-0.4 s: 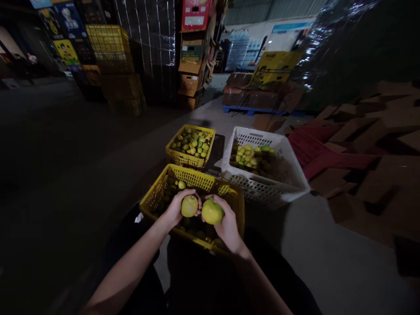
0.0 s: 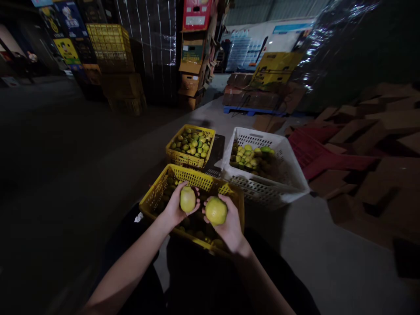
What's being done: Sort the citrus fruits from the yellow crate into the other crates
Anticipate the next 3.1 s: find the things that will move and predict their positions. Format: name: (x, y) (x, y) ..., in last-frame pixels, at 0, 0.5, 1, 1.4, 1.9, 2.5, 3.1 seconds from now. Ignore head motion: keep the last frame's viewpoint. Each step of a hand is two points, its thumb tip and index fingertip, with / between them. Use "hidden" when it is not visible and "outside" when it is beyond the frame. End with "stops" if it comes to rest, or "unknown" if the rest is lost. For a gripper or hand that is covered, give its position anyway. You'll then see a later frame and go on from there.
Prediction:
small yellow-green lemon: (188, 199) (189, 193) (188, 205) (186, 200) (185, 196) (185, 192) (193, 222)
large green-yellow lemon: (216, 211) (211, 202) (220, 207) (214, 205) (209, 203) (209, 199) (223, 205)
left hand: (188, 183)/(195, 189) (184, 185)/(192, 186) (192, 186)/(192, 193) (189, 185)/(192, 188) (181, 184)/(185, 185) (183, 181)/(190, 182) (198, 210)/(201, 220)
right hand: (217, 194)/(212, 198) (215, 195)/(209, 196) (224, 191)/(215, 194) (218, 190)/(209, 192) (212, 189)/(211, 192) (212, 189)/(210, 190) (227, 191)/(222, 190)

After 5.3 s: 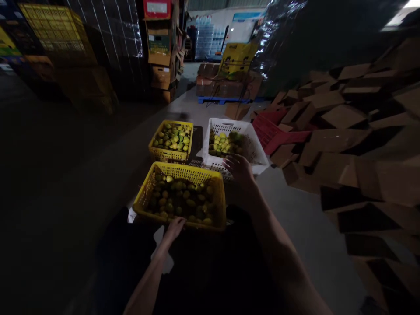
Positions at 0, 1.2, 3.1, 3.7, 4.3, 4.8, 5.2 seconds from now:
long green-yellow lemon: hidden hidden (226, 165) (198, 172) (195, 167) (199, 165) (194, 172)
right hand: (233, 158)/(230, 157) (188, 203)/(189, 201) (231, 156)/(226, 159) (196, 168)/(199, 169) (189, 172)/(197, 161) (196, 169)/(200, 161) (190, 178)/(194, 166)

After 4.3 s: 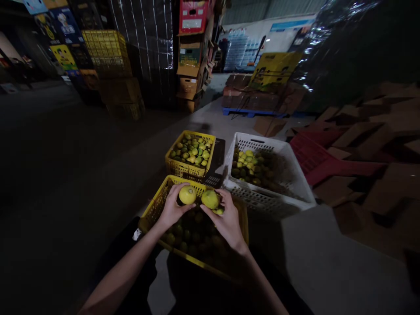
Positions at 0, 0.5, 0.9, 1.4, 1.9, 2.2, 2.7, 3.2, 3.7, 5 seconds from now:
pale yellow lemon: (188, 195) (195, 197) (191, 197) (193, 197) (193, 192) (192, 192) (192, 197) (189, 198) (193, 204) (179, 199)
long green-yellow lemon: (211, 199) (216, 198) (209, 204) (214, 200) (212, 200) (211, 198) (211, 202) (211, 208) (224, 214) (208, 212)
left hand: (196, 203)/(189, 185) (204, 206)/(195, 187) (200, 207)/(192, 188) (199, 208)/(194, 191) (187, 189)/(190, 188) (192, 193)/(195, 187) (190, 187)/(197, 190) (186, 191)/(194, 194) (189, 190)/(197, 192) (177, 190)/(181, 182)
right hand: (203, 203)/(214, 190) (212, 203)/(218, 192) (204, 212)/(211, 196) (209, 208)/(215, 196) (221, 201)/(217, 197) (222, 200)/(218, 192) (216, 197)/(208, 199) (218, 197)/(209, 204) (228, 197)/(217, 202) (209, 205)/(210, 204)

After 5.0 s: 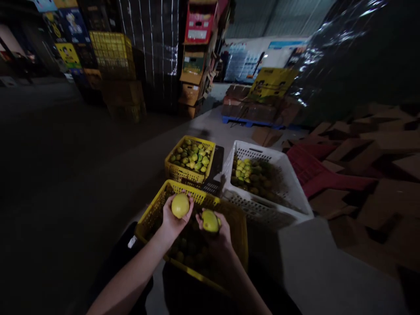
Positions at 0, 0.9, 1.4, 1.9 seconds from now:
pale yellow lemon: (180, 206) (186, 210) (185, 231) (184, 208)
long green-yellow lemon: (210, 220) (214, 215) (219, 237) (213, 213)
left hand: (178, 196)/(183, 188) (187, 201)/(191, 196) (191, 209)/(188, 224) (184, 197)/(192, 195)
right hand: (211, 213)/(212, 213) (218, 204)/(212, 205) (218, 217)/(212, 226) (217, 207)/(214, 206)

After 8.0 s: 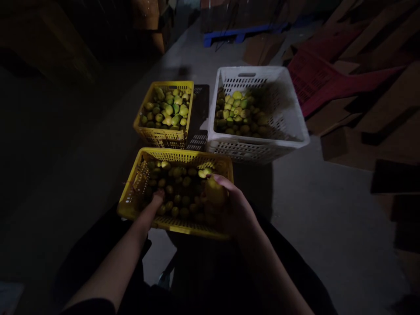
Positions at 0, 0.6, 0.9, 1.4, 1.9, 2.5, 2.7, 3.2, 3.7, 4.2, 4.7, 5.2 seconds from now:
bright yellow lemon: (216, 190) (192, 198) (183, 216) (191, 207) (192, 197) (188, 201) (190, 199) (192, 190) (197, 193) (187, 193) stops
small green lemon: hidden (153, 183) (158, 204) (157, 197) (161, 201) (167, 194) (169, 194) (166, 193) (169, 201) (160, 193) stops
left hand: (173, 194)/(170, 193) (149, 181)/(159, 179) (161, 224)/(158, 193) (163, 215)/(157, 184) (166, 221)/(157, 183) (160, 192)/(167, 190) (160, 187)/(172, 193) (171, 205)/(163, 186) (164, 215)/(162, 188) (158, 205)/(162, 182) (157, 206)/(158, 184) (157, 199)/(165, 186)
right hand: (215, 176)/(210, 175) (199, 198)/(195, 176) (184, 230)/(185, 196) (185, 222)/(193, 189) (192, 210)/(195, 188) (194, 199)/(184, 198) (196, 193)/(183, 200) (181, 200)/(196, 181) (193, 207)/(204, 183) (193, 201)/(199, 181) (194, 200)/(197, 181) (198, 195)/(196, 185)

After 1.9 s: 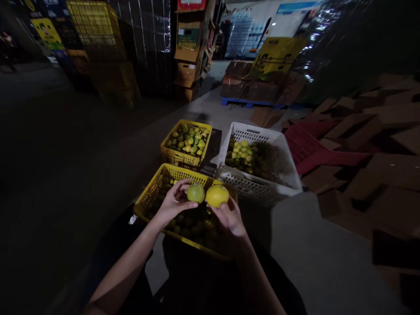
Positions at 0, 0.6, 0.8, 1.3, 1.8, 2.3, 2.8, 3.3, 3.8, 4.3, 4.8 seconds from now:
left hand: (199, 206)/(193, 182) (191, 190)/(194, 192) (191, 188)/(197, 195) (200, 199)/(194, 187) (198, 201)/(196, 186) (195, 194)/(194, 184) (194, 195)/(192, 184) (193, 192)/(195, 187) (192, 189)/(197, 198) (198, 201)/(191, 188) (196, 203)/(193, 184)
right hand: (219, 201)/(218, 192) (221, 195)/(208, 199) (222, 192)/(206, 200) (208, 198)/(217, 190) (219, 201)/(225, 190) (219, 198)/(221, 189) (219, 197)/(219, 189) (221, 195)/(218, 192) (221, 190)/(210, 193) (212, 199)/(217, 192) (212, 203)/(220, 186)

